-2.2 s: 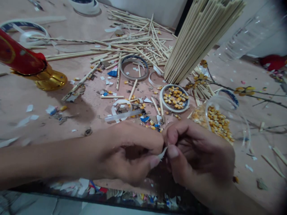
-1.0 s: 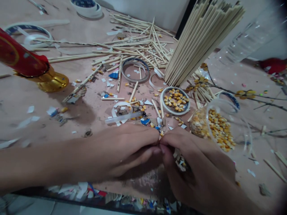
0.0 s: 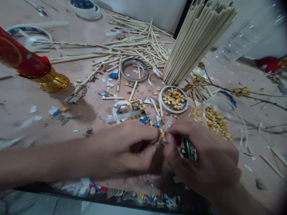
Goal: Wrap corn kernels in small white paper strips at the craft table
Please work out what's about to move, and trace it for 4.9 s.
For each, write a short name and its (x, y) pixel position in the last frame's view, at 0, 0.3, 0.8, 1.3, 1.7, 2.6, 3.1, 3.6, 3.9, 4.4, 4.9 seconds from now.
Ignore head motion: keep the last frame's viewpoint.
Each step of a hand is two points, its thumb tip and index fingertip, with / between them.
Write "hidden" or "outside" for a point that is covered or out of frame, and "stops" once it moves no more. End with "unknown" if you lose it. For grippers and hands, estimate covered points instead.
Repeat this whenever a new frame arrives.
small white cardboard disc: hidden (160, 135) (158, 136) (154, 138) (155, 140) (156, 144) (158, 148) (155, 143) (154, 147) (157, 137) (152, 137)
green craft knife: (188, 148) (191, 158) (188, 156) hidden hidden hidden hidden hidden hidden hidden hidden
left hand: (154, 150)/(142, 155) (162, 138)/(149, 153) (155, 130)/(145, 144) (143, 136)/(145, 146) (144, 129)/(155, 131) (140, 141)/(150, 154) (137, 163)/(152, 161) (148, 141)/(151, 141) (150, 140)/(145, 141) (154, 144)/(146, 150) (151, 143)/(146, 153)
right hand: (170, 139)/(169, 146) (173, 142)/(178, 161) (164, 137)/(162, 143) (163, 143)/(158, 157) (166, 147)/(157, 124) (163, 156)/(154, 154) (167, 158)/(157, 161) (163, 155)/(152, 153) (162, 148)/(157, 148) (165, 144)/(159, 141) (161, 140)/(155, 136)

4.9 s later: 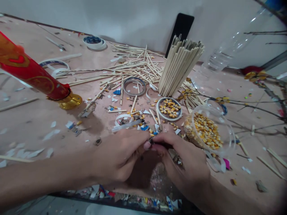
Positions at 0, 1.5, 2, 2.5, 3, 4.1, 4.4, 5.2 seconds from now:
small white cardboard disc: (151, 142) hidden hidden (159, 133) (160, 134) (131, 147) stops
green craft knife: hidden hidden (177, 161) (182, 151) (184, 152) (184, 148) (187, 161) (184, 163)
left hand: (150, 146)/(147, 156) (151, 142)/(142, 157) (156, 152)/(145, 158) (150, 136)/(153, 141) (151, 141)/(155, 136) (125, 150)/(129, 150) (118, 143)/(124, 138) (151, 149)/(154, 147)
right hand: (159, 144)/(153, 141) (160, 144)/(154, 149) (163, 146)/(154, 152) (167, 145)/(164, 148) (168, 142)/(162, 131) (192, 169)/(188, 166) (187, 171)/(185, 154) (202, 179)/(198, 170)

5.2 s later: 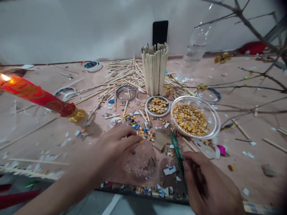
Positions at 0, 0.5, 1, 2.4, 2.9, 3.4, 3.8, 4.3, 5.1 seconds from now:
green craft knife: (178, 155) (179, 154) (175, 144) (178, 161) stops
translucent glue stick: (118, 128) (118, 128) (118, 128) (118, 128) (118, 128) (118, 128) (118, 128) (115, 131) (79, 110)
left hand: (137, 143)/(142, 142) (149, 134)/(154, 134) (148, 133)/(150, 133) (192, 121)/(191, 115) (190, 113)/(185, 107) (185, 99)/(180, 99) (81, 121)/(82, 116) (108, 129)/(107, 128) (104, 117)/(108, 115)
right hand: (187, 165)/(182, 157) (178, 158)/(177, 142) (175, 165)/(168, 158) (245, 149)/(240, 167) (235, 148)/(236, 169) (233, 149)/(234, 169) (198, 124)/(188, 129) (126, 127)/(125, 120) (78, 112)/(97, 108)

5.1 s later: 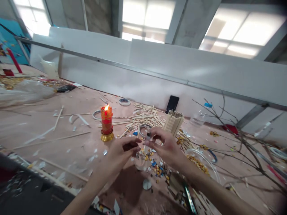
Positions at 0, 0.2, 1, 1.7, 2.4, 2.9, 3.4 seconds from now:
translucent glue stick: (149, 139) (142, 130) (117, 107) (115, 107) (117, 106) (130, 114) (174, 182)
left hand: (143, 145)/(141, 145) (132, 141)/(132, 143) (123, 147)/(122, 148) (122, 147)/(122, 143) (121, 145)/(121, 144) unknown
right hand: (142, 139)/(146, 139) (139, 130)/(145, 133) (112, 109)/(116, 107) (115, 109)/(118, 106) (112, 109)/(116, 107) (132, 116)/(133, 114) (180, 189)/(181, 185)

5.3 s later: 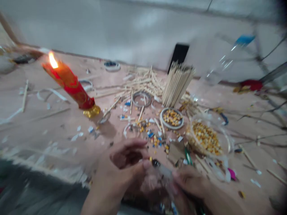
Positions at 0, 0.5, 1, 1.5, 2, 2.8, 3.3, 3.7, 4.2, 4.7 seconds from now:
small white cardboard disc: (142, 157) (142, 157) (142, 157) (142, 157) (141, 158) (140, 160) (139, 163) (138, 164) (142, 161) (151, 157)
translucent glue stick: hidden hidden (175, 157) (169, 153) (169, 152) (167, 150) (167, 150) (167, 150) (167, 150) hidden
yellow corn kernel: (150, 159) (125, 150) (101, 142) (108, 153) (122, 158) (132, 158) (134, 161) (131, 161) (138, 159) (144, 158)

